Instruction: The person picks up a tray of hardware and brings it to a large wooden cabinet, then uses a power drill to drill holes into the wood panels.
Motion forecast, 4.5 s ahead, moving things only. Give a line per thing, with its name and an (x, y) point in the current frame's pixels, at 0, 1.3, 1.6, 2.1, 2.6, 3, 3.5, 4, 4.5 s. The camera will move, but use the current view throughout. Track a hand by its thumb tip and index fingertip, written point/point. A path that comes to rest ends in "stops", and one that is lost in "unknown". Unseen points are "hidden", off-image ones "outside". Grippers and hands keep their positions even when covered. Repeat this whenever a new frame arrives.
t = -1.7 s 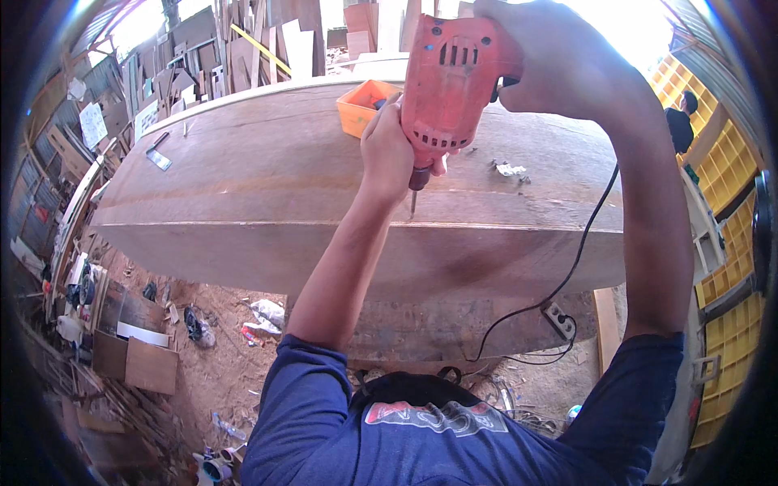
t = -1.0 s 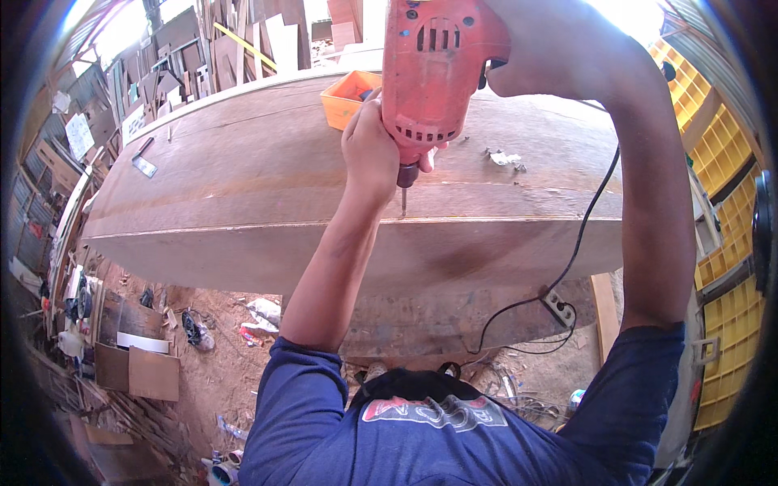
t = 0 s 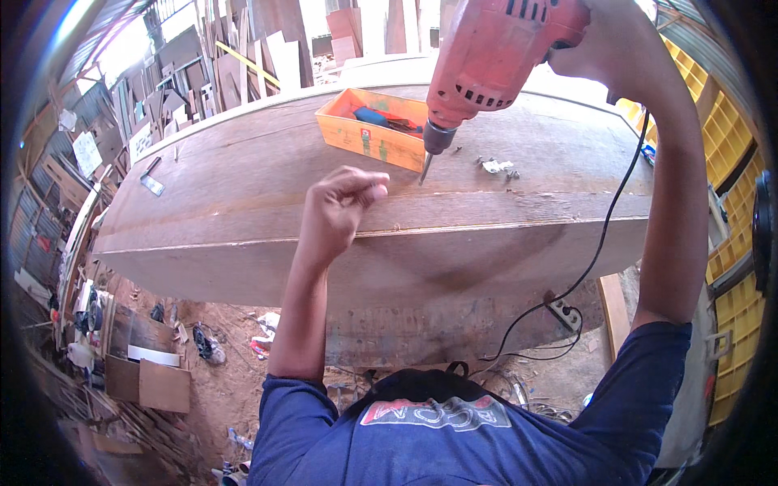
red corded power drill: (492, 51) (431, 76) (422, 80) (415, 84) (424, 76) (422, 74) (419, 76) (419, 78) (417, 86)
left hand: (380, 186)/(383, 181) (398, 223)/(401, 216) (395, 225)/(396, 221) (391, 227)/(393, 220) (403, 242)/(396, 198) (401, 242)/(399, 203) (403, 241)/(395, 198) (402, 240)/(389, 190) (404, 241)/(388, 192)
right hand: (558, 58)/(536, 39) (494, 70)/(456, 37) (485, 71)/(454, 26) (468, 69)/(433, 23) (477, 69)/(444, 14) (475, 70)/(442, 18) (473, 70)/(439, 13) (467, 68)/(440, 15) (466, 70)/(425, 28)

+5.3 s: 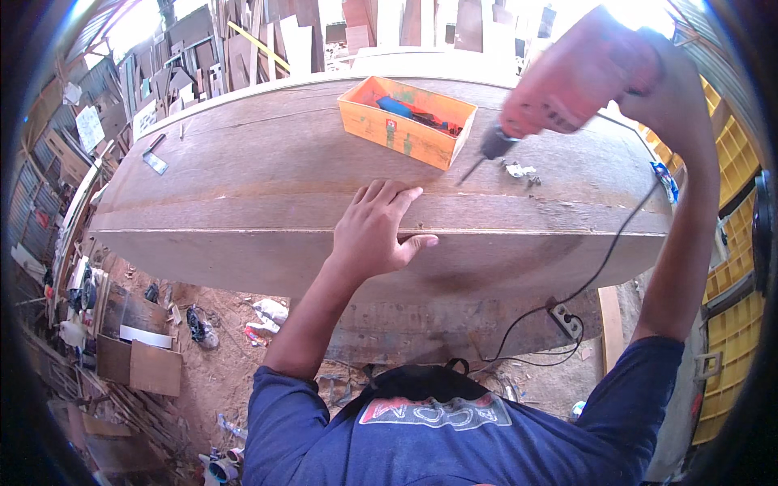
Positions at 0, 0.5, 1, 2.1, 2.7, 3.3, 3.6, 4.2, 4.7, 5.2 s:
red corded power drill: (571, 83) (674, 247) (638, 304) (614, 270) (559, 246) (355, 142) (340, 135) (281, 117) (209, 119) (218, 113)
left hand: (428, 240)/(415, 192) (436, 234)/(425, 190) (464, 150)/(461, 149) (357, 185)/(354, 178) (232, 196)/(232, 200) (230, 196)/(230, 201) (230, 197)/(231, 202) (231, 197)/(233, 201) (186, 150)/(201, 150) (201, 132)/(221, 114)
right hand: (623, 93)/(620, 53) (674, 272)/(689, 264) (622, 317)/(626, 318) (600, 289)/(605, 287) (540, 268)/(563, 258) (386, 149)/(397, 105) (376, 135)/(379, 97) (318, 104)/(297, 43) (238, 100)/(208, 50) (230, 101)/(205, 47)

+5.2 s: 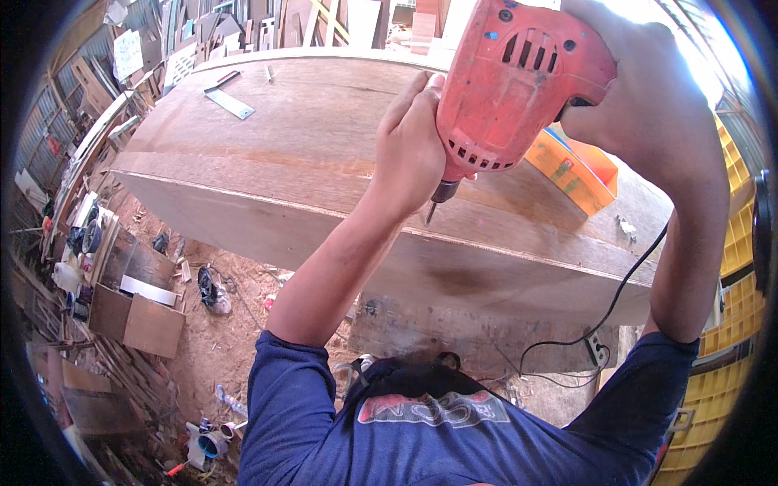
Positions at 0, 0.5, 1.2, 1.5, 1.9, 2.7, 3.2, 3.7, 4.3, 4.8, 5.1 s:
red corded power drill: (508, 95) (501, 100) (502, 98) (494, 95) (497, 93) (597, 119) (528, 105) (500, 99) (501, 98) (491, 94) (543, 92)
left hand: (437, 93)/(461, 83) (433, 102)/(459, 105) (428, 104)/(456, 111) (426, 108)/(443, 113) (429, 97)/(458, 109) (422, 189)/(411, 189) (415, 183)/(404, 183) (434, 92)/(455, 100) (424, 89)/(438, 79) (417, 91)/(427, 78) (432, 110)/(454, 127)
right hand: (582, 117)/(561, 26) (568, 99)/(559, 2) (579, 116)/(565, 41) (564, 92)/(551, 23) (569, 104)/(555, 40) (640, 123)/(648, 83) (578, 132)/(584, 64) (570, 111)/(568, 25) (556, 101)/(567, 28) (575, 117)/(572, 50) (595, 114)/(603, 50)

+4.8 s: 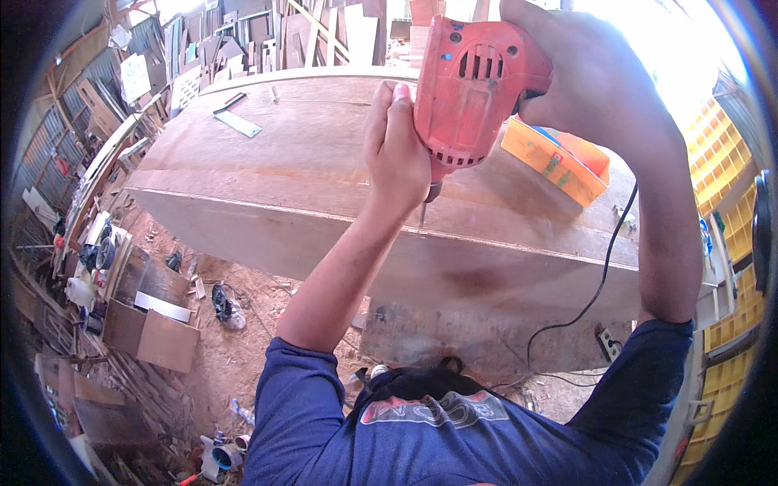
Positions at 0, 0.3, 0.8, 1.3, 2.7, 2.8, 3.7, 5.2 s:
red corded power drill: (468, 97) (515, 90) (495, 146) (556, 75) (539, 64) (538, 63) (506, 81) (480, 82)
small metal screw: hidden hidden hidden (423, 204) (416, 197) (416, 196) (425, 220) (432, 221)
left hand: (406, 101)/(415, 89) (420, 117)/(442, 131) (451, 137)/(463, 139) (423, 210)/(423, 189) (411, 204)/(399, 186) (410, 201)/(398, 185) (422, 218)/(418, 196) (422, 241)/(412, 185)
right hand: (540, 106)/(532, 47) (560, 102)/(564, 42) (569, 130)/(563, 70) (606, 104)/(601, 27) (575, 91)/(575, 11) (581, 89)/(574, 11) (553, 89)/(544, 28) (546, 90)/(524, 21)

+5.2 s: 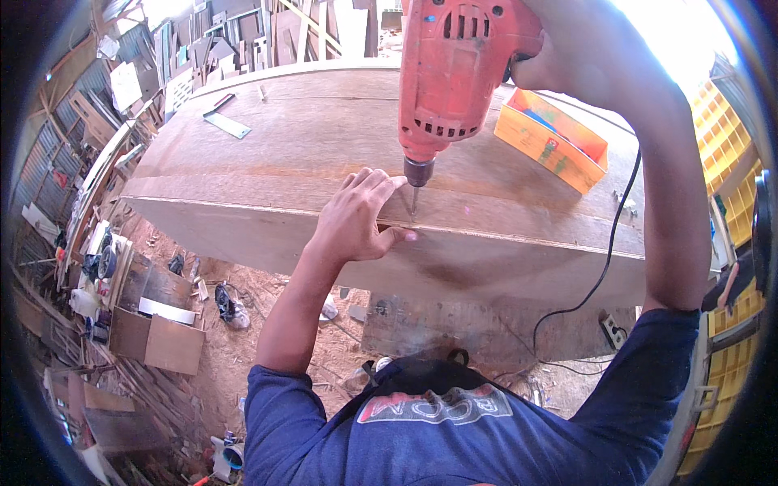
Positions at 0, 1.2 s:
left hand: (412, 235)/(398, 178) (416, 238)/(384, 192)
right hand: (526, 72)/(498, 0) (514, 82)/(495, 18)

